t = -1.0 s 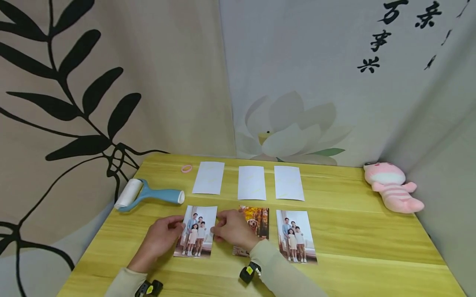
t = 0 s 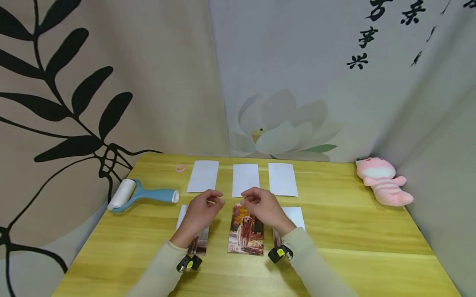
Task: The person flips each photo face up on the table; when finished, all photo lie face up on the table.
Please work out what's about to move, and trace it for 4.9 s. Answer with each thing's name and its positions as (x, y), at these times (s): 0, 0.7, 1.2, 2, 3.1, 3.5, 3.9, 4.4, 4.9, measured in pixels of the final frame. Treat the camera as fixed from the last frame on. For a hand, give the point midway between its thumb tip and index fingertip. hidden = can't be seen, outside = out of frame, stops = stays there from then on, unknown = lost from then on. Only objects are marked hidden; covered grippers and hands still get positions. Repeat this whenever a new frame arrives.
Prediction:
photo of man in dark sweater: (283, 180) (283, 180) (283, 180) (283, 179) (282, 176) (280, 179) (277, 182) (274, 179) (273, 183)
left hand: (219, 198) (259, 174) (269, 170) (267, 173) (266, 176) (262, 180) (259, 182) (254, 179) (254, 179)
right hand: (236, 199) (275, 172) (284, 171) (280, 183) (290, 175) (288, 176) (286, 179) stops

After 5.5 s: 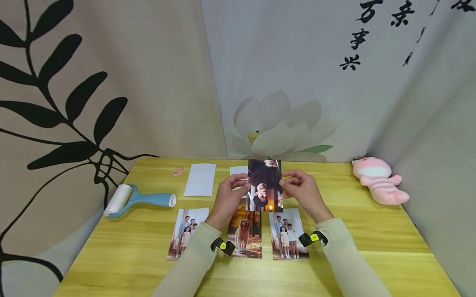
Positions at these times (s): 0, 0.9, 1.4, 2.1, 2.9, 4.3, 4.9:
photo of man in dark sweater: (265, 186) (263, 193) (257, 181) (264, 203) (271, 184) (278, 182) (277, 181)
left hand: (246, 180) (243, 181) (237, 185) (243, 187) (250, 178) (263, 182) (248, 176)
right hand: (276, 178) (273, 177) (277, 181) (265, 186) (281, 176) (287, 180) (276, 175)

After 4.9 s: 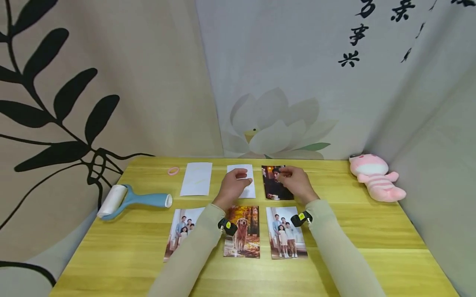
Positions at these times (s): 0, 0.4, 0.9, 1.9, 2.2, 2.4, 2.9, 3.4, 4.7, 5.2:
close-up portrait photo of man: (241, 181) (241, 181) (239, 183) (237, 182) (236, 180) (238, 178) (235, 178) (239, 177) (245, 199) (248, 190)
left hand: (245, 175) (229, 173) (224, 175) (224, 176) (224, 176) (226, 176) (225, 175) (227, 174) (229, 180) (228, 183)
right hand: (274, 173) (258, 171) (245, 172) (240, 186) (240, 185) (240, 184) (246, 173) (252, 172) (261, 176) (260, 179)

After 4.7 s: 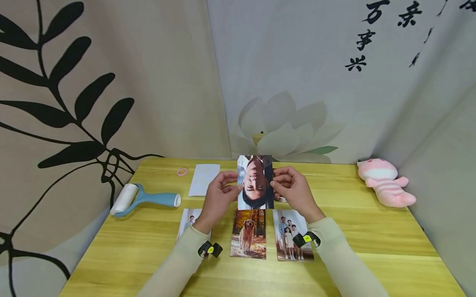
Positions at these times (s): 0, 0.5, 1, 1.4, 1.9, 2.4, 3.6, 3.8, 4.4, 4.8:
close-up portrait photo of man: (256, 181) (257, 176) (256, 174) (254, 175) (257, 188) (254, 177) (247, 179) (245, 178) (247, 179) (248, 183)
left hand: (236, 181) (235, 183) (235, 185) (230, 187) (231, 186) (233, 186) (229, 180) (227, 177) (230, 178) (231, 183)
right hand: (268, 178) (266, 181) (266, 185) (266, 181) (271, 177) (272, 181) (259, 179) (256, 177) (257, 177) (257, 181)

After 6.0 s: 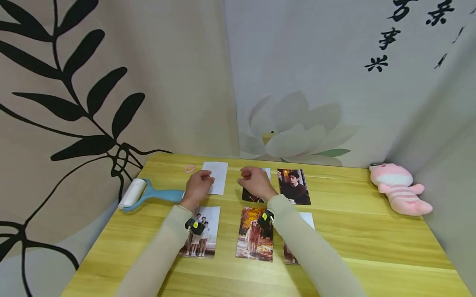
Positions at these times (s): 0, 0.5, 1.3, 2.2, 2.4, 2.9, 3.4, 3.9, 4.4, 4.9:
autumn dog photo: (213, 177) (213, 178) (213, 176) (220, 174) (227, 174) (244, 176) (257, 173) (262, 181) (263, 187) (264, 201)
left hand: (209, 175) (196, 172) (199, 172) (204, 170) (211, 170) (227, 172) (237, 174) (240, 177) (244, 182) (247, 184)
right hand: (235, 175) (216, 177) (216, 181) (229, 170) (236, 167) (254, 172) (266, 175) (273, 177) (276, 186) (274, 182)

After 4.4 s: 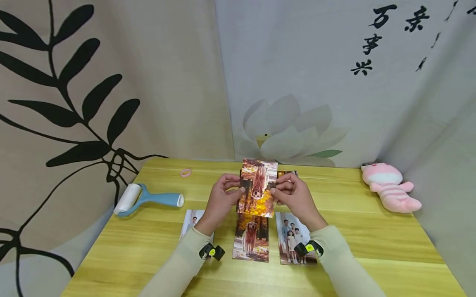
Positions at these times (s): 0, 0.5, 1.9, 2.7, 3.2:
autumn dog photo: (257, 188) (258, 201) (256, 194) (252, 191) (235, 182)
left hand: (239, 184) (241, 186) (232, 183) (234, 183) (215, 178)
right hand: (270, 187) (267, 183) (269, 187) (260, 188) (242, 179)

